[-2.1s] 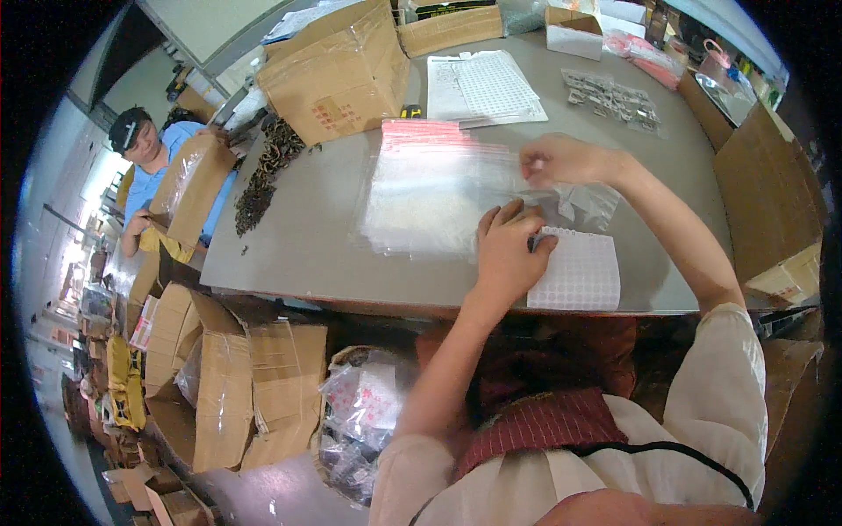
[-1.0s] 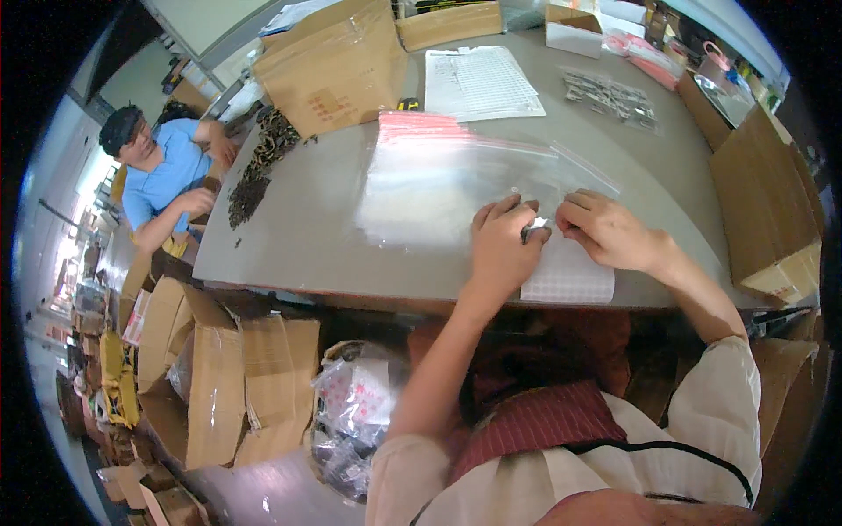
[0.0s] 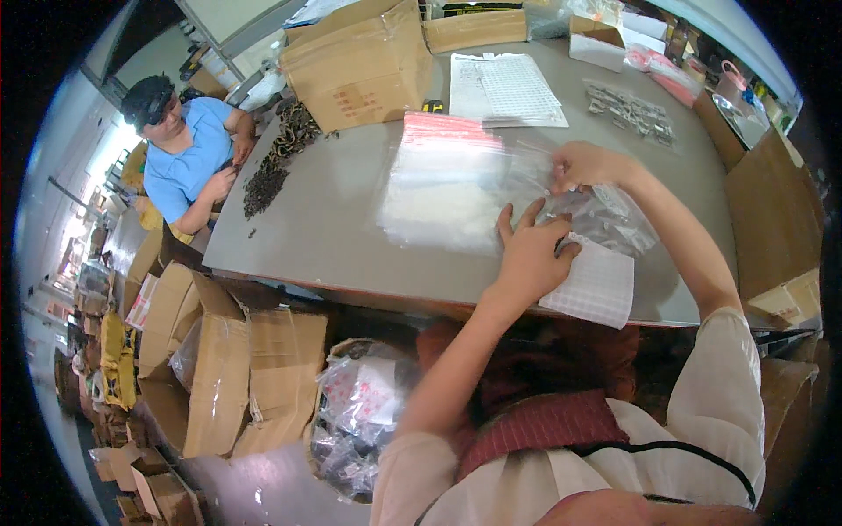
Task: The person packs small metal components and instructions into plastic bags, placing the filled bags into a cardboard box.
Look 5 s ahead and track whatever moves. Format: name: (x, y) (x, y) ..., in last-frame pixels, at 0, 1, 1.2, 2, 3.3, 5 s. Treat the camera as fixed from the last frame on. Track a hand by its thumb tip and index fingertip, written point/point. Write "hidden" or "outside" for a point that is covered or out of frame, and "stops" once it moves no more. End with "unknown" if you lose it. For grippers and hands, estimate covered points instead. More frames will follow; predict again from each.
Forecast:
white sticker sheet: (591, 281) (594, 285) (587, 281) (593, 265) (595, 287) (592, 285)
left hand: (575, 251)/(568, 234) (576, 256)/(575, 234) (572, 249)/(569, 229) (560, 237)/(556, 220) (579, 254)/(577, 235) (576, 254)/(575, 237)
right hand: (555, 188)/(565, 179) (571, 195)/(575, 181) (595, 218)/(594, 204) (559, 186)/(560, 180) (499, 178)/(497, 171) (524, 186)/(527, 181)

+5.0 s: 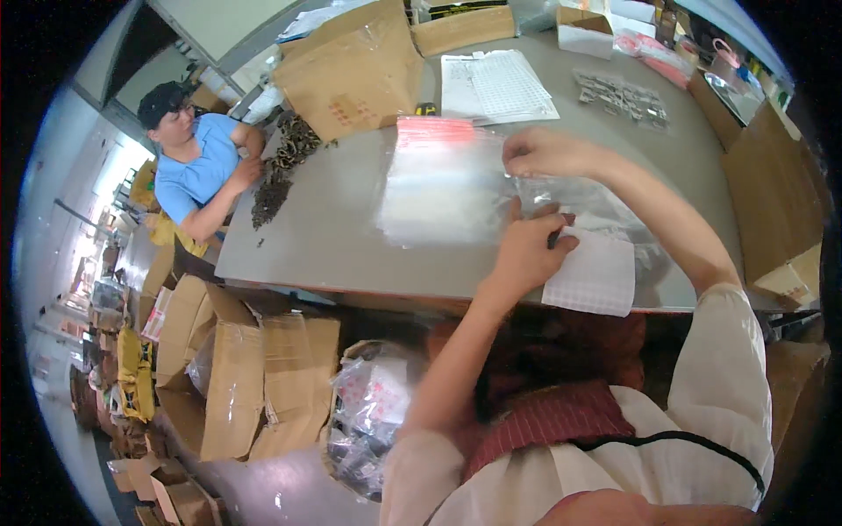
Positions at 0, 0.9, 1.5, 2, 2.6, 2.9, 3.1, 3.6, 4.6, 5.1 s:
white sticker sheet: (592, 274) (593, 274) (588, 267) (587, 268) (595, 282) (602, 292) (602, 298) (605, 303) (600, 302) (597, 298)
clear zip bag: hidden hidden hidden hidden (428, 301) (436, 296) (436, 300) (427, 304) (403, 313) (473, 250)
left hand: (574, 243)/(572, 226) (575, 245)/(571, 231) (568, 232)/(552, 233) (570, 232)/(558, 230) (582, 244)/(578, 227) (593, 260)/(593, 238) (595, 258)/(596, 233) (598, 251)/(598, 234) (591, 252)/(589, 236) (592, 263)/(593, 240)
right hand: (517, 178)/(521, 174) (613, 207)/(614, 198) (622, 237)/(622, 228) (619, 236)/(618, 229) (481, 227)/(483, 220) (423, 258)/(433, 256) (422, 279)/(432, 278) (435, 282)/(434, 267) (437, 308)/(436, 285) (517, 219)/(511, 217)

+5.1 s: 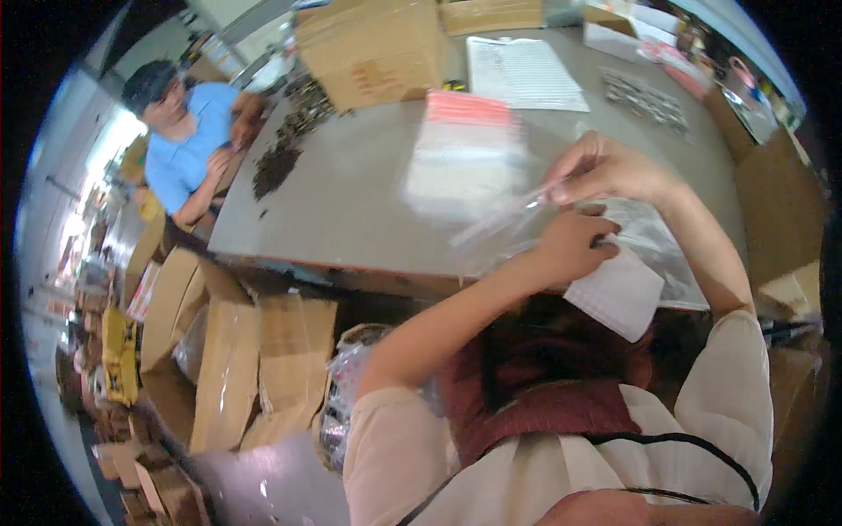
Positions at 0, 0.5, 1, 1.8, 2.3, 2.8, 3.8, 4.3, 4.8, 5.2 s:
white sticker sheet: (618, 289) (613, 312) (608, 287) (537, 207) (611, 308) (615, 312) stops
clear zip bag: (510, 231) (517, 255) (570, 228) (637, 256) hidden hidden hidden hidden hidden hidden
clear zip bag: hidden hidden hidden hidden hidden (466, 158) (491, 163) (602, 204) (623, 205) hidden
left hand: (616, 255)/(616, 233) (603, 259)/(610, 239) (604, 257)/(610, 239) (497, 173)/(520, 154) (620, 274)/(636, 256) (623, 275)/(636, 256) (622, 275)/(637, 256) (622, 294)/(627, 282) (622, 285)/(620, 271) (625, 283)/(625, 268)
right hand: (560, 203)/(552, 200) (582, 278)/(552, 248) (656, 231)/(642, 223) (699, 267)/(685, 259) (682, 178)/(669, 167) (519, 155)/(511, 145) (532, 131)/(543, 128) (656, 200)/(660, 199) (626, 167)/(623, 156) (494, 158)/(479, 149)

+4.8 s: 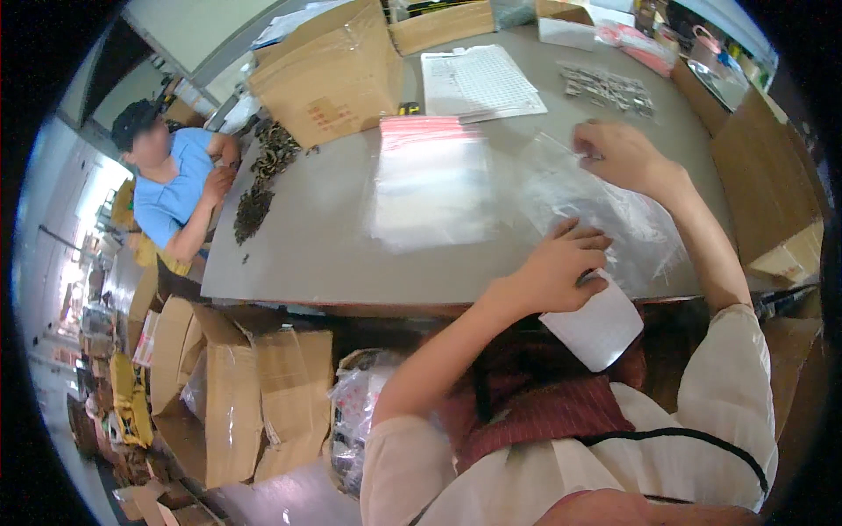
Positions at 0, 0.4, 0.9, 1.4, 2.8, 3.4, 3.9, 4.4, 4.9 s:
white sticker sheet: (596, 323) (597, 317) (599, 318) (593, 314) (456, 199) (480, 208) (479, 219) (421, 217) (380, 186)
loose bunch of clear zip bags: (606, 214) (606, 214) (606, 214) (606, 214) (570, 228) (675, 219) hidden hidden hidden
clear zip bag: (429, 184) (429, 184) (448, 177) (457, 160) hidden hidden hidden hidden hidden
left hand: (597, 287)/(594, 273) (600, 284)/(599, 268) (599, 285)/(608, 260) (593, 281)/(595, 262) (426, 183)/(435, 169) (434, 181)/(447, 167) (448, 184)/(466, 180) (419, 197)/(416, 192) (376, 187)/(402, 157)
right hand: (587, 165)/(583, 153) (454, 177)/(437, 171) (479, 143)/(486, 121) (526, 135)/(510, 116) (590, 214)/(586, 166) (692, 190)/(676, 155) unknown

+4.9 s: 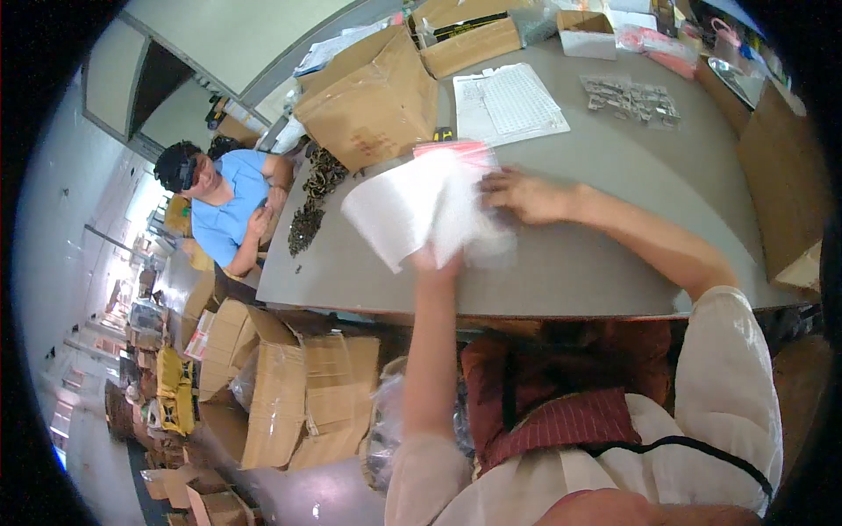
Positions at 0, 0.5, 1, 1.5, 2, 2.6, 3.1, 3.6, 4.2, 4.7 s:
white sticker sheet: (410, 210) (527, 232) (533, 227) (535, 211) (532, 237) (533, 241) (530, 249) (532, 254) (532, 254) (545, 269)
clear zip bag: (485, 217) (476, 185) (509, 184) stops
left hand: (406, 211)/(429, 183) (493, 214)/(485, 223) (510, 216)/(507, 210) (511, 205)/(491, 212) (514, 206)/(517, 185) (504, 210)/(503, 202) (504, 218)/(503, 215) (510, 220)/(508, 215) (511, 220)/(509, 215) (532, 238)/(523, 225)
right hand: (510, 209)/(480, 201) (532, 205)/(524, 193) (535, 190)/(532, 197) (546, 178)/(544, 167) (539, 183)/(533, 180) (534, 209)/(525, 201) (533, 215)/(527, 210) (533, 209)/(533, 201) (532, 216)/(531, 207) (497, 177)/(498, 179)

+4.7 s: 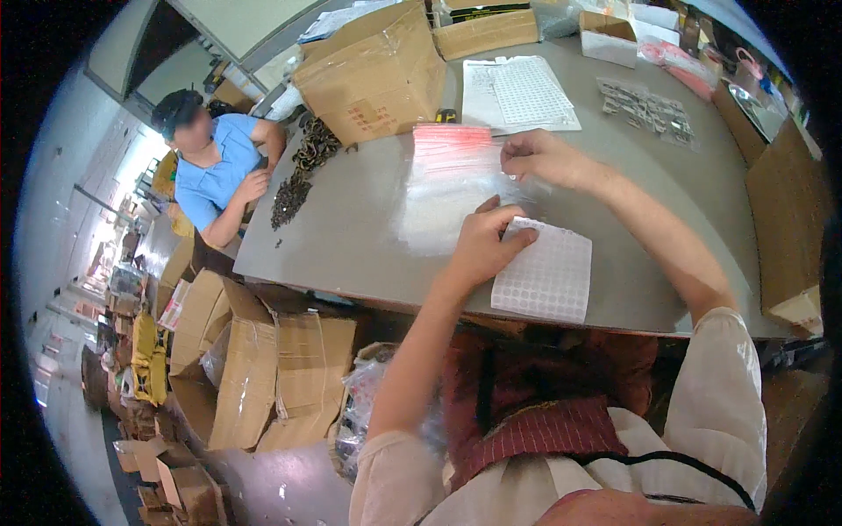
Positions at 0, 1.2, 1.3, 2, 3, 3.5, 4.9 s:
white sticker sheet: (543, 271) (570, 304) (569, 305) (569, 296) (569, 295) (569, 291) (577, 311)
clear zip bag: (458, 195) (463, 202) (468, 203) (496, 201) (496, 201) (464, 199) hidden
left hand: (534, 236)/(526, 222) (557, 272)/(554, 256) (557, 272)/(554, 255) (557, 268)/(558, 241) (543, 244)/(551, 240) (546, 246)/(552, 243) (560, 267)/(572, 258)
right hand: (506, 168)/(505, 170) (518, 188)/(523, 174) (524, 190)/(531, 176) (568, 252)/(564, 241) (567, 254)/(563, 242) (510, 189)/(519, 187) (587, 212)/(583, 177)

